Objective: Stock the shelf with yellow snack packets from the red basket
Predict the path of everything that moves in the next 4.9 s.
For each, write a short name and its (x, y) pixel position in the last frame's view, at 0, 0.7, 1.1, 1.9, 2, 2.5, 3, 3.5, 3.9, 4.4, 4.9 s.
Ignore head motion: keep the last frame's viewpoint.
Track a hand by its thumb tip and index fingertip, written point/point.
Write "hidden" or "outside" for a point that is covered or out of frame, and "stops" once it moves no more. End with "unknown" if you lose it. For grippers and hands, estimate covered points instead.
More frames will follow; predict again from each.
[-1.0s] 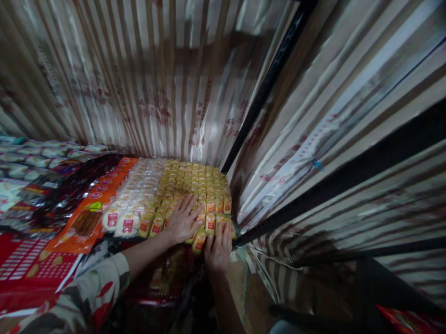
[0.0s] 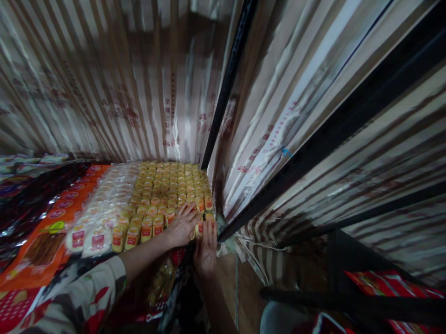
yellow snack packet: hidden (189, 240) (189, 240) (189, 240) (189, 240) (189, 240) (189, 225) (189, 226) (181, 221) stops
yellow snack packet: hidden hidden hidden hidden hidden hidden (199, 225) (199, 229) (202, 217) (202, 210) (200, 208)
left hand: (195, 230)/(203, 216) (206, 217)/(212, 212) (203, 215)/(205, 216) (205, 207)/(210, 210) (206, 208)/(210, 211) (203, 211)/(208, 209) (190, 241)/(198, 233) (189, 238)/(196, 236) (194, 229)/(201, 222) (195, 226)/(203, 217) (195, 227)/(204, 214)
right hand: (200, 238)/(204, 223) (201, 233)/(208, 220) (199, 232)/(206, 219) (202, 223)/(209, 210) (201, 223)/(207, 209) (202, 221)/(206, 208) (204, 230)/(203, 216) (200, 239)/(204, 226) (204, 227)/(208, 216) (203, 224)/(204, 212) (201, 225)/(202, 211)

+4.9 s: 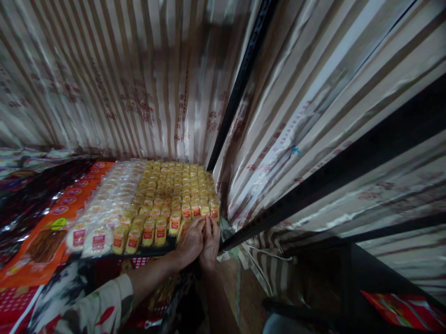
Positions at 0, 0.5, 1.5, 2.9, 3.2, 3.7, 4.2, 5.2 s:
yellow snack packet: (183, 227) hidden hidden (184, 235) (184, 235) (182, 236) (184, 237) (193, 219)
yellow snack packet: (205, 212) (204, 216) (205, 235) (215, 211) (216, 216) (215, 218) stops
left hand: (199, 233)/(209, 220) (190, 235)/(200, 228) (196, 235)/(195, 222) (216, 217)/(218, 209) (204, 229)/(209, 219) (179, 247)/(186, 235) (179, 246)/(185, 240) (188, 238)/(191, 225)
right hand: (205, 230)/(207, 216) (207, 231)/(206, 218) (202, 244)/(212, 230) (209, 237)/(216, 220) (209, 235)/(213, 220) (210, 237)/(214, 221) (190, 243)/(193, 231) (199, 234)/(195, 222)

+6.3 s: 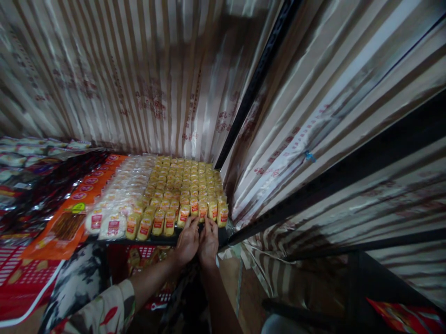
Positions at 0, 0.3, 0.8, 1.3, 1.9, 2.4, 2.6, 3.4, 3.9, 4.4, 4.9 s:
yellow snack packet: (183, 216) (183, 216) (183, 216) (183, 215) (189, 213) (192, 212) (191, 212) (194, 211) (195, 208) (195, 206) (193, 209)
left hand: (195, 230)/(200, 219) (186, 242)/(192, 227) (184, 241)/(189, 225) (186, 242)/(190, 224) (183, 241)/(187, 222) (186, 235)/(190, 218) (186, 234)/(189, 218) (190, 222)/(192, 212) (193, 217)/(196, 211) (193, 221)/(198, 212) (182, 199)/(184, 196)
right hand: (205, 230)/(204, 217) (205, 227)/(204, 215) (203, 226)/(203, 214) (196, 226)/(194, 217) (192, 221)/(196, 212) (196, 221)/(196, 217) (198, 221)/(196, 214) (201, 223)/(202, 211) (200, 224)/(202, 212) (196, 225)/(197, 213) (200, 226)/(197, 211)

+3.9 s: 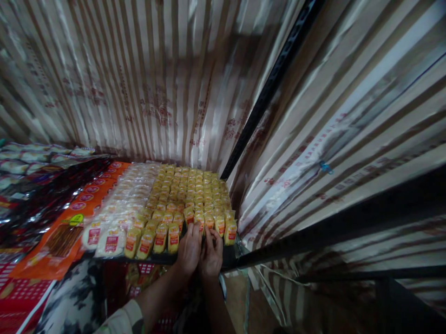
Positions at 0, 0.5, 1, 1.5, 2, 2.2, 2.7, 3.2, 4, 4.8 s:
yellow snack packet: (174, 238) (174, 238) (174, 238) (174, 238) (175, 237) (175, 235) (181, 235) (186, 232) (189, 223) (189, 220)
left hand: (198, 232)/(200, 225) (198, 237)/(203, 227) (186, 212)/(188, 209) (186, 210)/(189, 205) (173, 262)/(177, 246) (174, 257)/(179, 238) (176, 252)/(181, 237) (184, 248)/(183, 236) (186, 231)/(186, 231) (186, 234)/(189, 222)

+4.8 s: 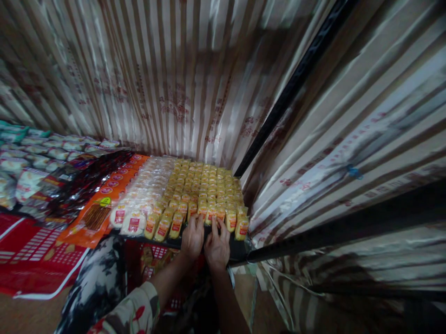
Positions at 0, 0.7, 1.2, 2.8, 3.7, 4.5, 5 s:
yellow snack packet: hidden hidden hidden hidden (175, 271) (197, 255) (209, 237)
left hand: (198, 225)/(202, 215) (198, 229)/(204, 215) (200, 230)/(206, 216) (158, 262)/(160, 263) (171, 272)/(172, 265) (189, 258)/(192, 246) (203, 239)/(205, 229)

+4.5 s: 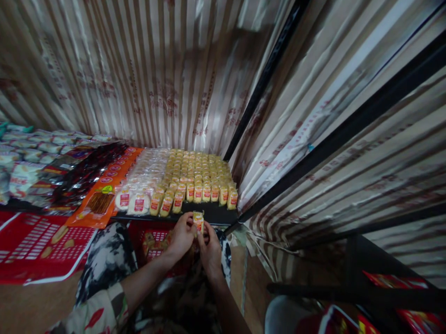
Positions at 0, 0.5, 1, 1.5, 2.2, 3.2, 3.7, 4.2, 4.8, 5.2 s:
yellow snack packet: (199, 223) (207, 208) (216, 197) stops
yellow snack packet: hidden hidden hidden hidden hidden hidden hidden hidden (172, 239) (187, 229)
left hand: (193, 224)/(194, 215) (203, 209)/(204, 202) (213, 200)/(213, 194) (213, 201)/(213, 192) (238, 208)/(249, 210) unknown
right hand: (201, 231)/(203, 223) (213, 225)/(212, 213) (218, 215)/(216, 204) (216, 212)/(217, 201) unknown

